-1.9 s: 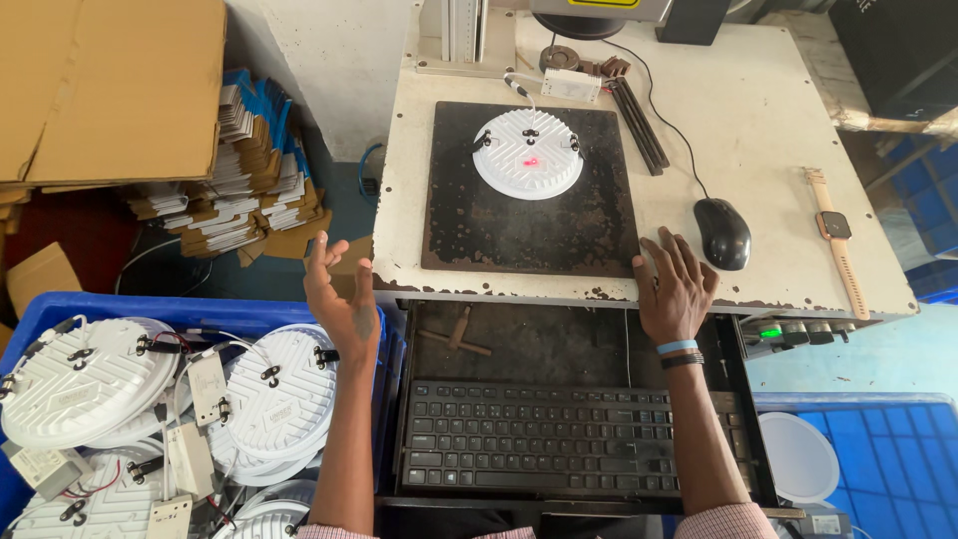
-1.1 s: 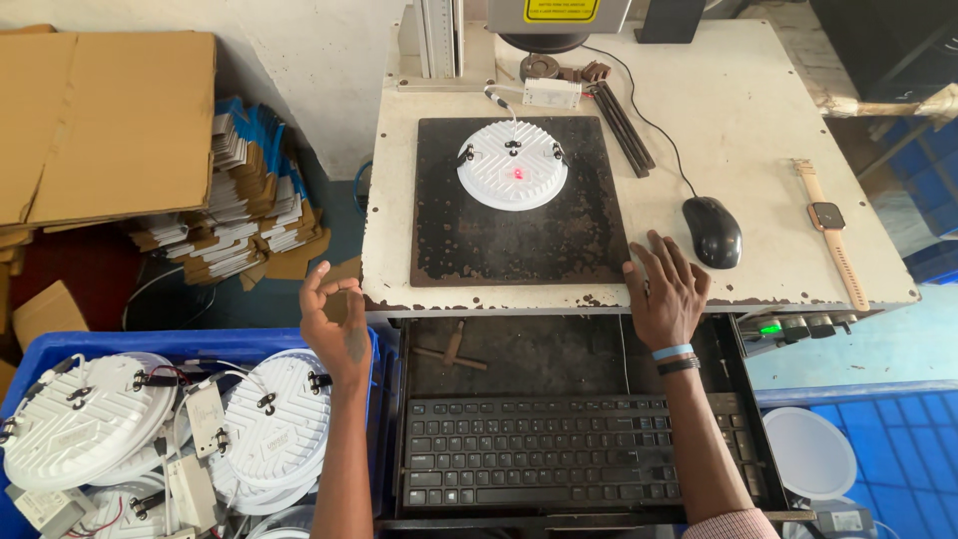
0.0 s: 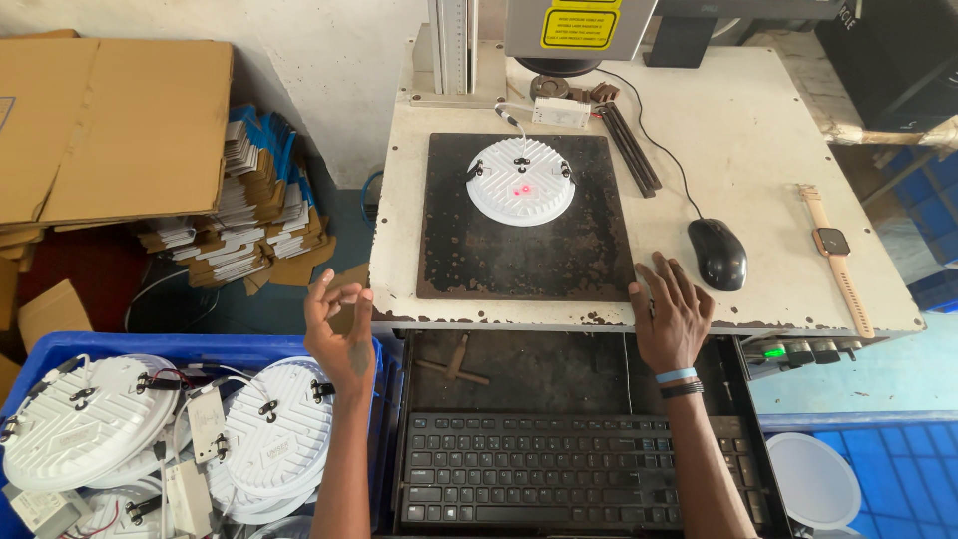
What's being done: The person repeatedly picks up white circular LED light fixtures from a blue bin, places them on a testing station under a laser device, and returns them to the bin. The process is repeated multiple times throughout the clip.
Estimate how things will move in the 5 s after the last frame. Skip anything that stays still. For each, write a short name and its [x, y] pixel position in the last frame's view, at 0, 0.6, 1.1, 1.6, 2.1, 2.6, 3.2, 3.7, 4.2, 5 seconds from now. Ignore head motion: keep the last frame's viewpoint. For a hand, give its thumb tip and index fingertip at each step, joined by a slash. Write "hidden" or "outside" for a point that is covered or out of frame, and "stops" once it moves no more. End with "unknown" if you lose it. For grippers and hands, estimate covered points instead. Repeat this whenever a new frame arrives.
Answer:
white round LED light fixture: [519, 181] [519, 181] [519, 181] [519, 181] [519, 181] [519, 181] [496, 280] [143, 412] outside outside
left hand: [371, 292]/[335, 272] [370, 296]/[341, 275] [366, 290]/[335, 269] [365, 290]/[335, 270] [358, 290]/[356, 286] [531, 246]/[517, 206] [499, 321]/[512, 286] [149, 468]/[49, 462] outside outside

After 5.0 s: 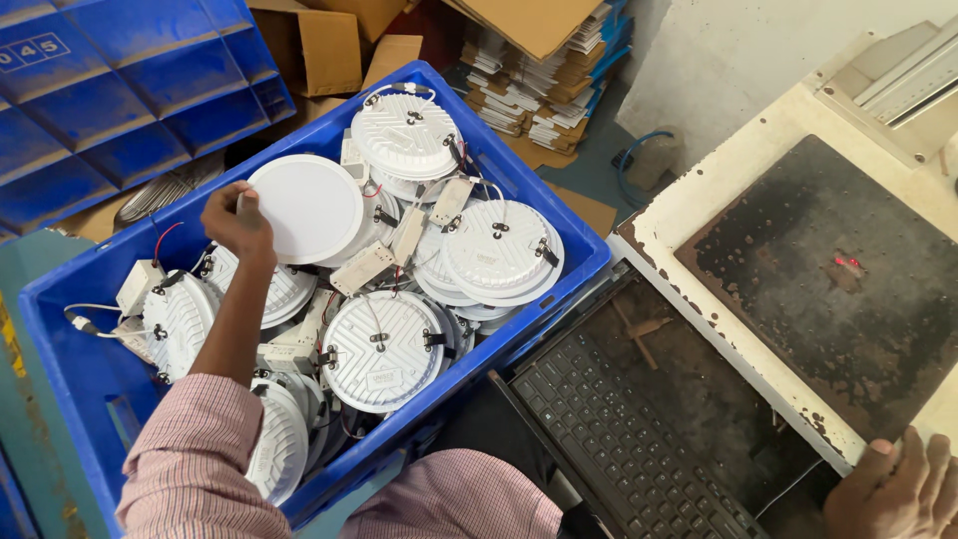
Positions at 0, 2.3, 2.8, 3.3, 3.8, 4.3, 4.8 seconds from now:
white round LED light fixture: hidden outside outside outside [759, 244] [790, 295] [822, 248]
right hand: [885, 468]/[904, 454] outside outside outside [805, 336]/[838, 311] [778, 347]/[871, 318] [795, 300]/[888, 287]

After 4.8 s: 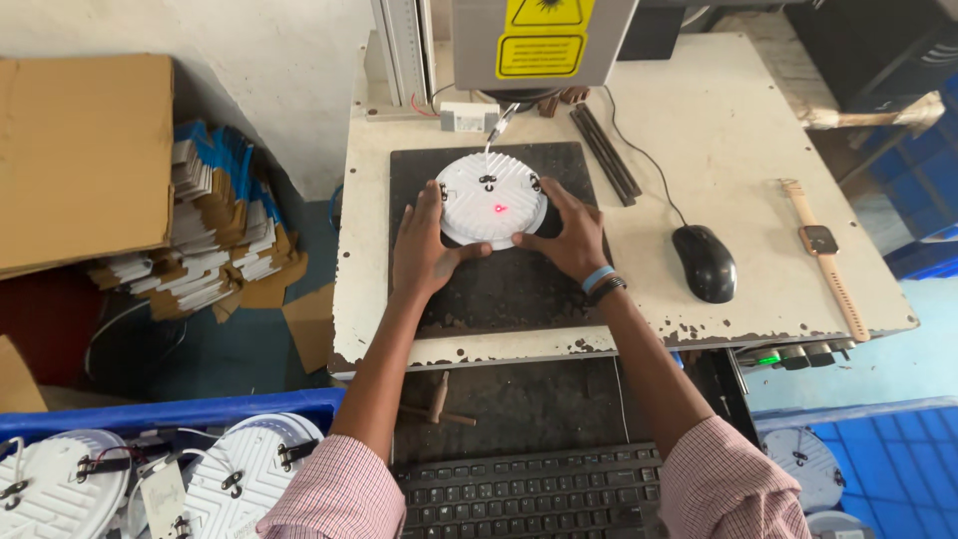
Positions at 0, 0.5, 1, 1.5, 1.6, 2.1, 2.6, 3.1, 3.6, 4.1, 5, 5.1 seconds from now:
left hand: [496, 256]/[430, 182] [497, 254]/[435, 180] [499, 256]/[436, 182] [500, 257]/[438, 180] [500, 257]/[438, 180] [503, 257]/[439, 177] [496, 238]/[429, 171] [371, 264]/[328, 241] [370, 309]/[330, 296] [374, 317]/[332, 301] stops
right hand: [515, 239]/[546, 181] [518, 242]/[549, 183] [519, 242]/[549, 183] [520, 241]/[548, 183] [520, 240]/[549, 183] [521, 241]/[550, 184] [596, 332]/[600, 300] [601, 520]/[619, 497] [611, 322]/[619, 318] [616, 289]/[622, 276] stops

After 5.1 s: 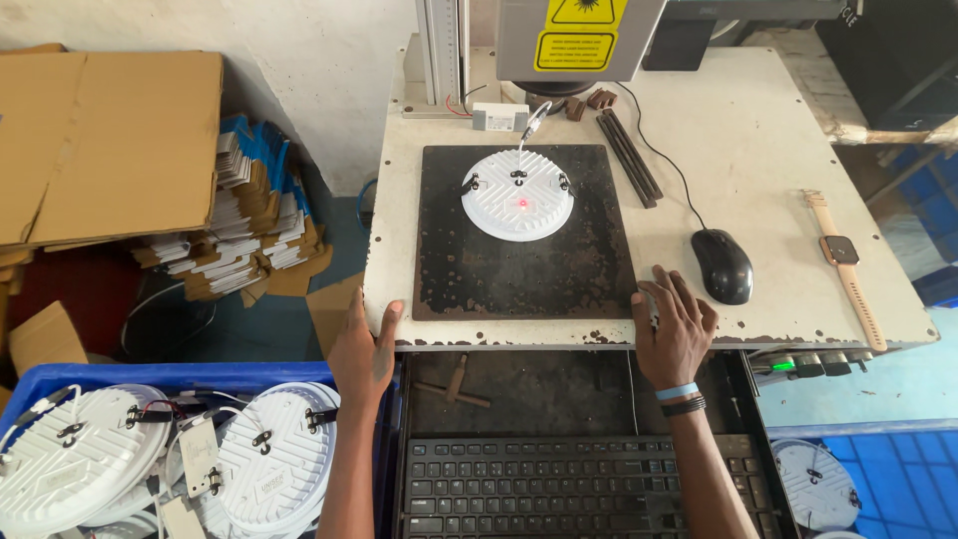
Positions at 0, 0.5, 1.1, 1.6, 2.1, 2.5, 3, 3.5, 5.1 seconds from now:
white round LED light fixture: [516, 195] [516, 195] [516, 195] [516, 195] [516, 195] [516, 195] [516, 195] [516, 195] outside
left hand: [398, 305]/[358, 290] [397, 304]/[355, 291] [398, 305]/[357, 291] [399, 306]/[356, 291] [399, 305]/[358, 289] [398, 306]/[357, 293] [389, 308]/[347, 292] [490, 271]/[476, 236] outside

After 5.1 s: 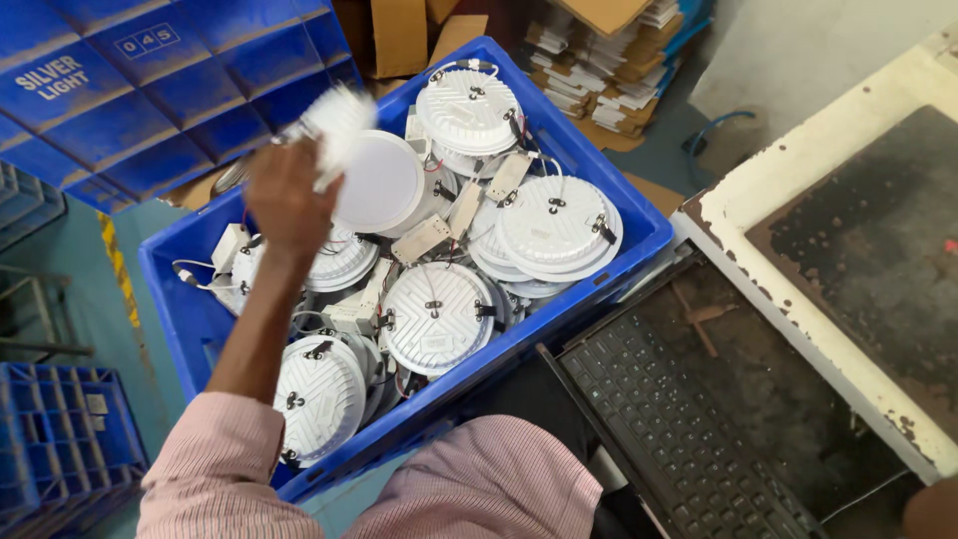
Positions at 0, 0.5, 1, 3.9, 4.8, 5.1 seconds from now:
white round LED light fixture: [322, 138] [373, 183] [390, 187] hidden hidden hidden
white round LED light fixture: hidden hidden hidden outside [841, 291] [821, 292]
left hand: [349, 170]/[321, 147] [390, 244]/[378, 190] [403, 247]/[403, 190] [610, 371]/[634, 330] [780, 262]/[766, 274] [758, 247]/[757, 250]

